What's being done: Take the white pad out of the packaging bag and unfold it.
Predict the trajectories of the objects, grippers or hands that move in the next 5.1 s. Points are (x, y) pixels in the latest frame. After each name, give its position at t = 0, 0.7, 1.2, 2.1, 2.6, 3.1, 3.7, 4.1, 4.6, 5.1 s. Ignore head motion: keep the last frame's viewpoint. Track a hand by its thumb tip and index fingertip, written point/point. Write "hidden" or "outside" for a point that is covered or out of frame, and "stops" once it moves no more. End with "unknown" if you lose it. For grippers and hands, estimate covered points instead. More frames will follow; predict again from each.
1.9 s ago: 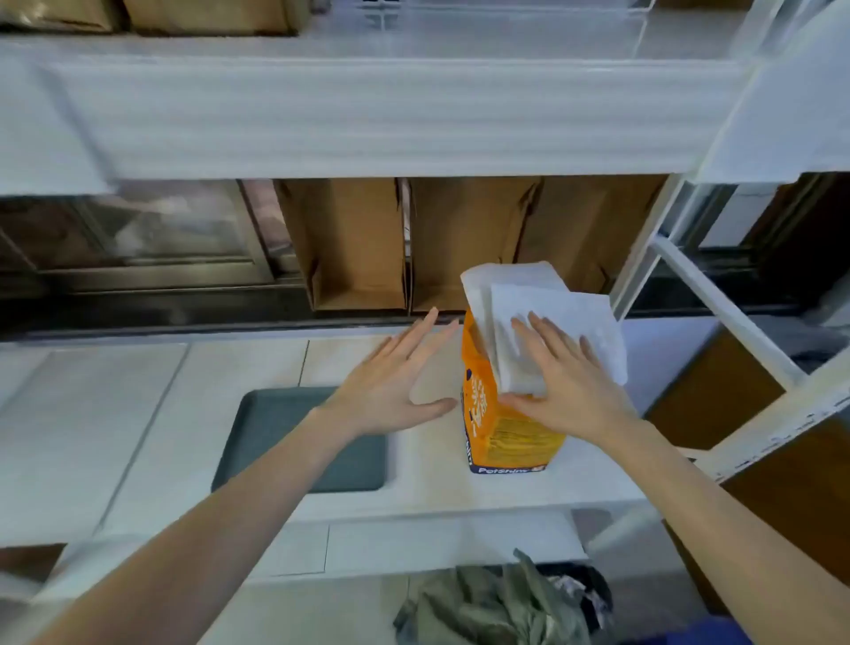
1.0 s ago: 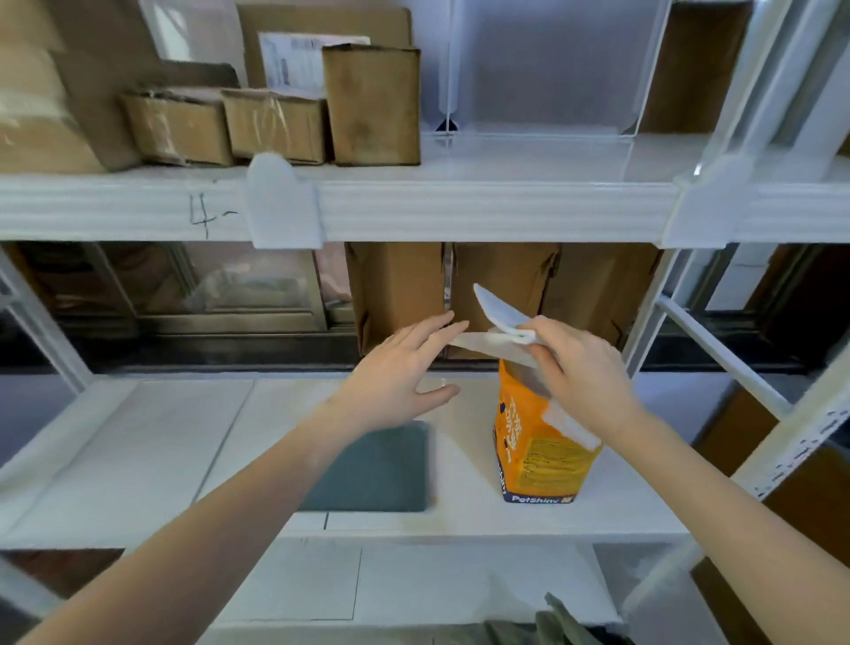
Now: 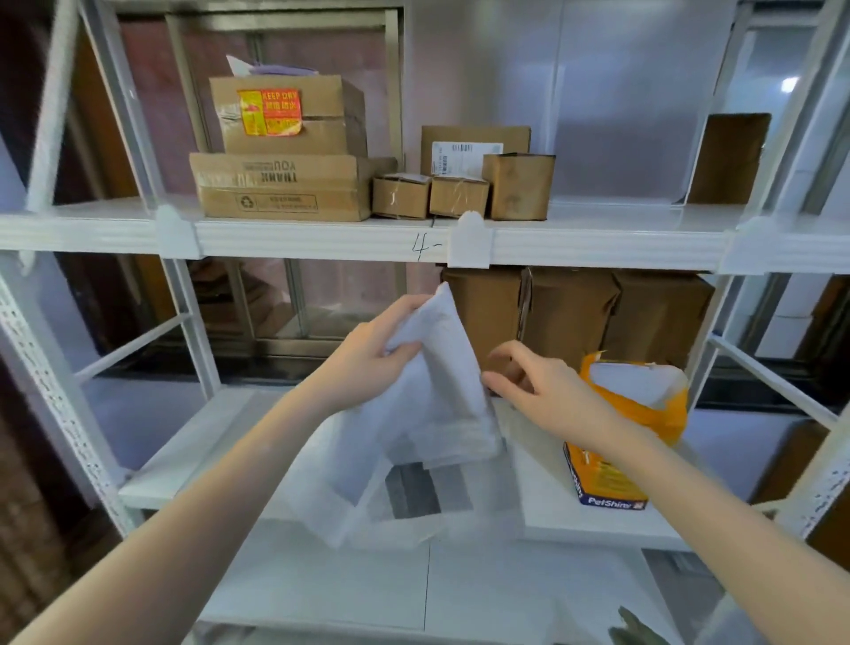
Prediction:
white pad: (405, 419) (433, 459) (547, 490) (480, 436) (497, 461) (475, 509) (511, 479) (484, 457) (534, 476) (456, 483)
left hand: (420, 341)/(440, 303) (428, 377)/(446, 338) (454, 355)/(454, 318) (474, 349)/(449, 342) (487, 372)/(510, 306) (473, 320)/(480, 315) (479, 342)/(480, 297) (443, 329)/(433, 335) (522, 396)/(505, 365) (462, 379)/(473, 358)
right hand: (482, 371)/(483, 358) (508, 384)/(520, 341) (507, 365)/(485, 337) (533, 327)/(533, 333) (527, 310)/(520, 316) (471, 364)/(480, 334) (479, 367)/(508, 374) (502, 384)/(523, 386) (497, 378)/(499, 380) (523, 367)/(532, 343)

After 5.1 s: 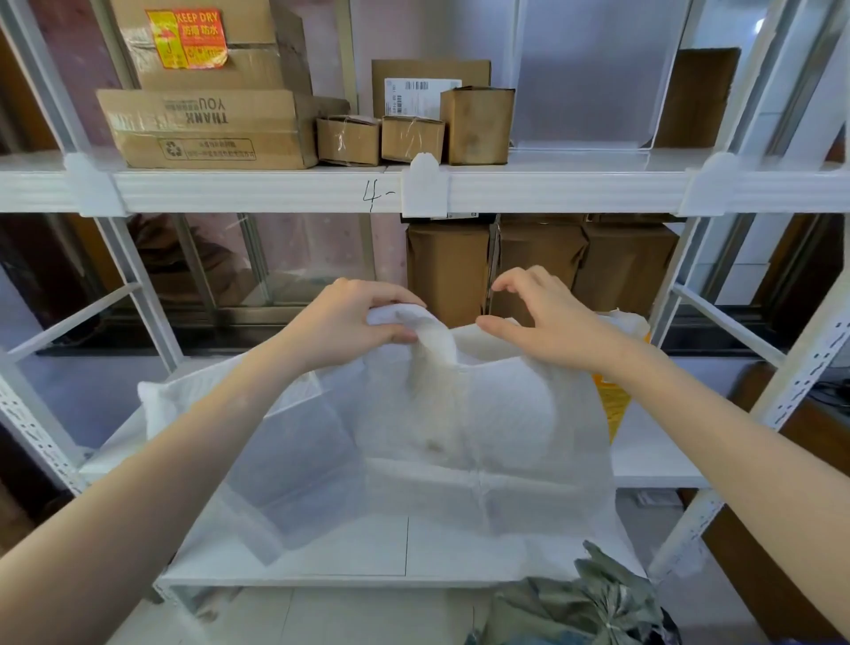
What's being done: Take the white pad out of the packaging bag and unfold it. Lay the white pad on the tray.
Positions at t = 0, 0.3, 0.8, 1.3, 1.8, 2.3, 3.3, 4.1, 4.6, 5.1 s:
white pad: (412, 439) (406, 419) (391, 419) (413, 401) (429, 375) (447, 385) (438, 374) (441, 407) (446, 396) (436, 394)
left hand: (415, 334)/(426, 311) (402, 332)/(417, 294) (391, 337)/(408, 298) (430, 325)/(430, 292) (407, 319)/(384, 332) (427, 282)/(402, 302) (384, 235)/(393, 249) (361, 341)/(359, 331) (371, 368)/(377, 351) (385, 387)/(385, 364)
right hand: (478, 318)/(489, 293) (479, 328)/(489, 294) (509, 251)/(498, 253) (432, 298)/(427, 277) (474, 289)/(475, 289) (450, 293)/(463, 316) (464, 338)/(477, 317) (509, 365)/(512, 367) (488, 358)/(504, 344) (478, 354)/(492, 355)

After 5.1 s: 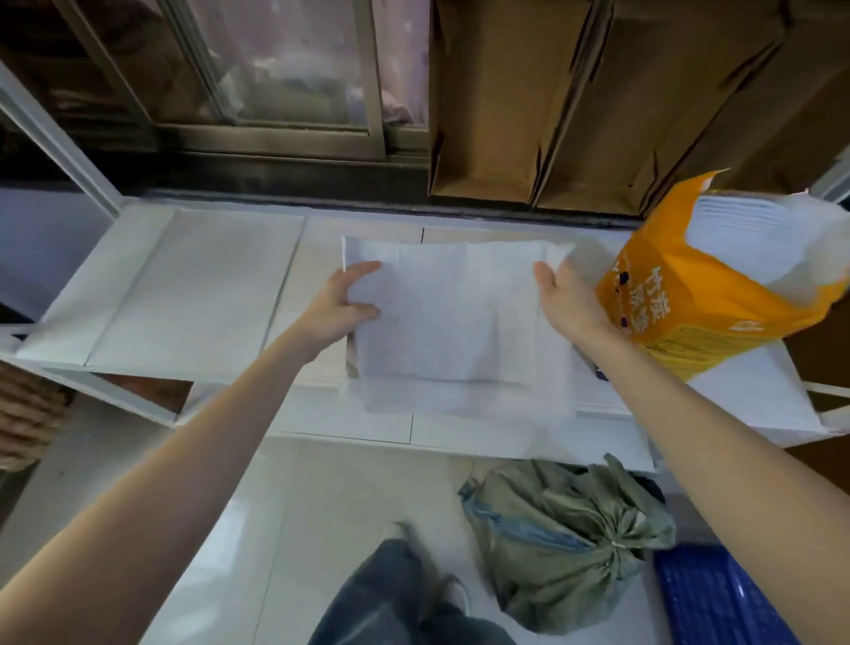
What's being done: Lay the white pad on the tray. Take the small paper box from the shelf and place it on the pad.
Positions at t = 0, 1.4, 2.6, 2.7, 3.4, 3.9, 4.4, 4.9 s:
white pad: (458, 326) (437, 326) (437, 319) (435, 321) (445, 357) stops
left hand: (380, 309)/(381, 267) (366, 341)/(377, 314) (421, 346)/(410, 306) (423, 342)/(416, 298) (437, 318)/(436, 206) unknown
right hand: (536, 266)/(557, 261) (504, 337)/(493, 308) (428, 348)/(442, 303) (436, 340)/(449, 293) (478, 314)/(491, 204) unknown

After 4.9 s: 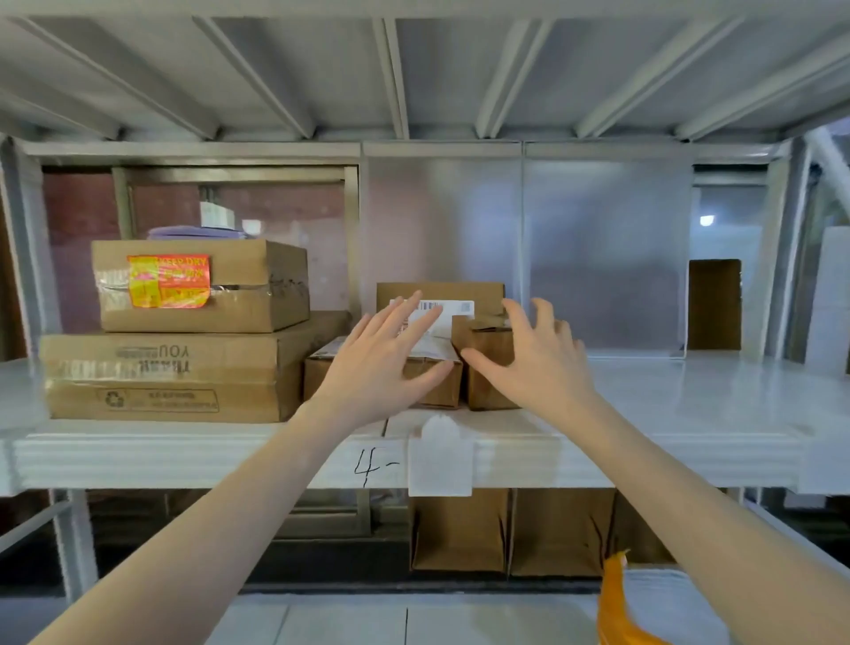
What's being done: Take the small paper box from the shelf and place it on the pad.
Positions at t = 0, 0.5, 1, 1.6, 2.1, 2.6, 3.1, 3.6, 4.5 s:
small plain brown box: (489, 362) (510, 358) (546, 359) outside outside outside outside outside outside
left hand: (451, 359)/(441, 300) (461, 370)/(450, 302) (496, 456)/(483, 285) outside/(473, 513) outside/(451, 614) outside outside outside outside/(445, 610)
right hand: (464, 348)/(505, 302) (487, 341)/(525, 313) (562, 359)/(593, 297) outside/(511, 593) outside/(462, 635) outside outside outside outside/(472, 594)

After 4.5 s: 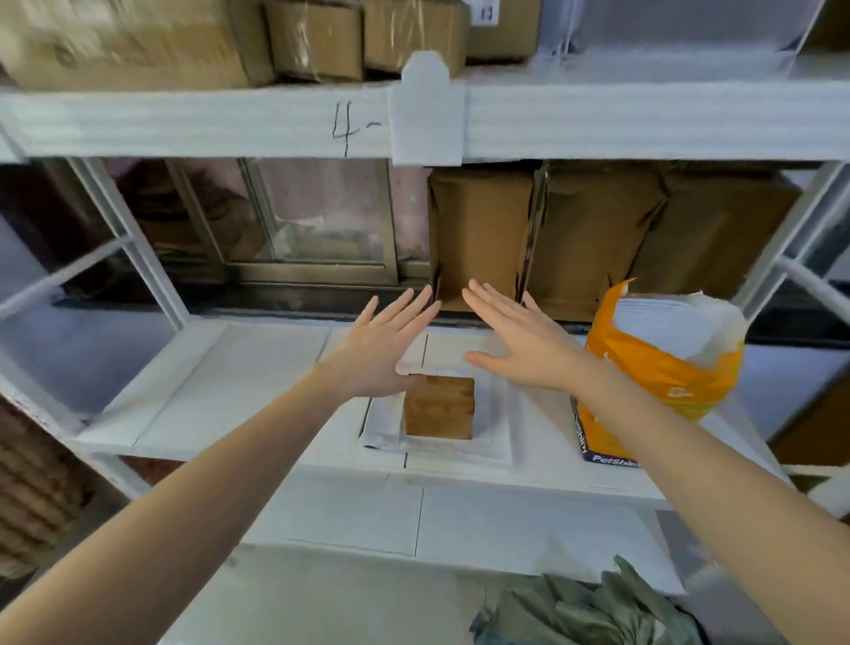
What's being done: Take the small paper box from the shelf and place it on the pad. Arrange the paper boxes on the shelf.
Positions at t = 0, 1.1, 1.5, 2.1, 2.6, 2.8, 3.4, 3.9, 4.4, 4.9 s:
stack of two cardboard boxes with keep-dry sticker: (133, 40) (133, 40) (133, 40) (133, 40) outside (147, 1) (73, 12) (16, 18) outside outside
left hand: (432, 373)/(438, 296) (353, 97)/outside (265, 64)/outside (186, 38)/outside (198, 37)/outside (188, 33)/outside (62, 21)/outside outside outside outside
right hand: (463, 352)/(463, 285) (472, 79)/outside (335, 35)/outside (172, 45)/outside (192, 51)/outside (183, 49)/outside (81, 56)/outside (6, 57)/outside outside outside

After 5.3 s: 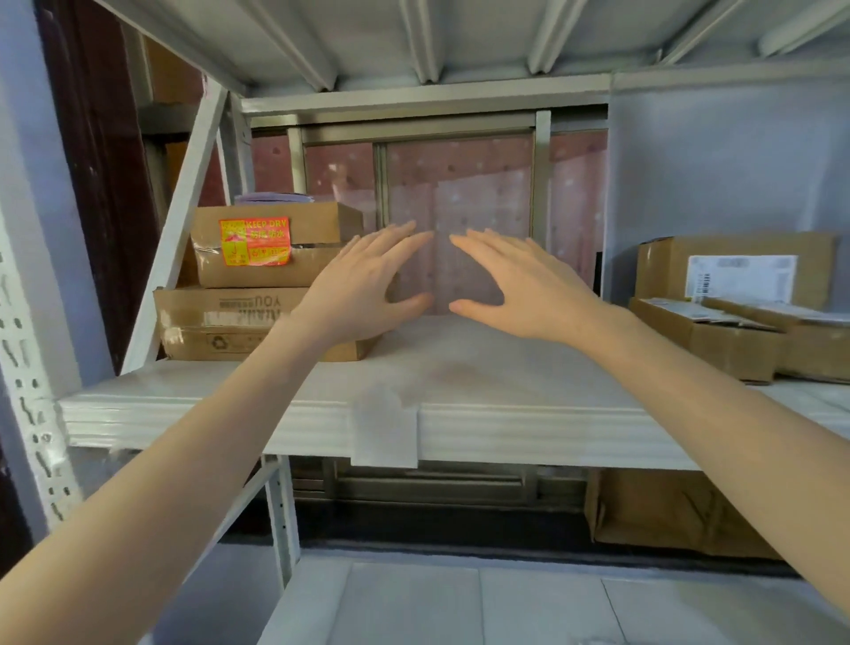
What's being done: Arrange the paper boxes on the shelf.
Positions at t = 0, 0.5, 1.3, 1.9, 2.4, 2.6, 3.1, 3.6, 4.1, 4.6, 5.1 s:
small taped box with label: (704, 339) (704, 339) (681, 339) (517, 290) (411, 312) (409, 329) stops
small taped box with label: (797, 339) (797, 339) (784, 340) (627, 310) (480, 311) (467, 318) (459, 329) (470, 330) stops
cardboard box with white shipping label: (737, 277) (737, 277) (737, 277) (737, 277) (737, 277) (737, 277) (737, 277) (737, 277) (737, 277) (737, 277) (715, 288)
left hand: (431, 297)/(429, 231) (707, 325)/(688, 251) (763, 349)/(725, 303) (564, 303)/(544, 264) (439, 326)/(435, 290) (440, 347)/(420, 308) (445, 352)/(405, 311) (546, 293)/(508, 239) (725, 288)/(701, 217) (747, 293)/(739, 216) (769, 289)/(755, 236)
right hand: (448, 300)/(450, 228) (717, 296)/(713, 223) (766, 332)/(757, 299) (618, 304)/(614, 273) (460, 305)/(473, 274) (443, 313)/(462, 288) (433, 337)/(462, 317) (529, 294)/(534, 229) (748, 283)/(750, 205) (761, 289)/(756, 219) (784, 305)/(765, 214)

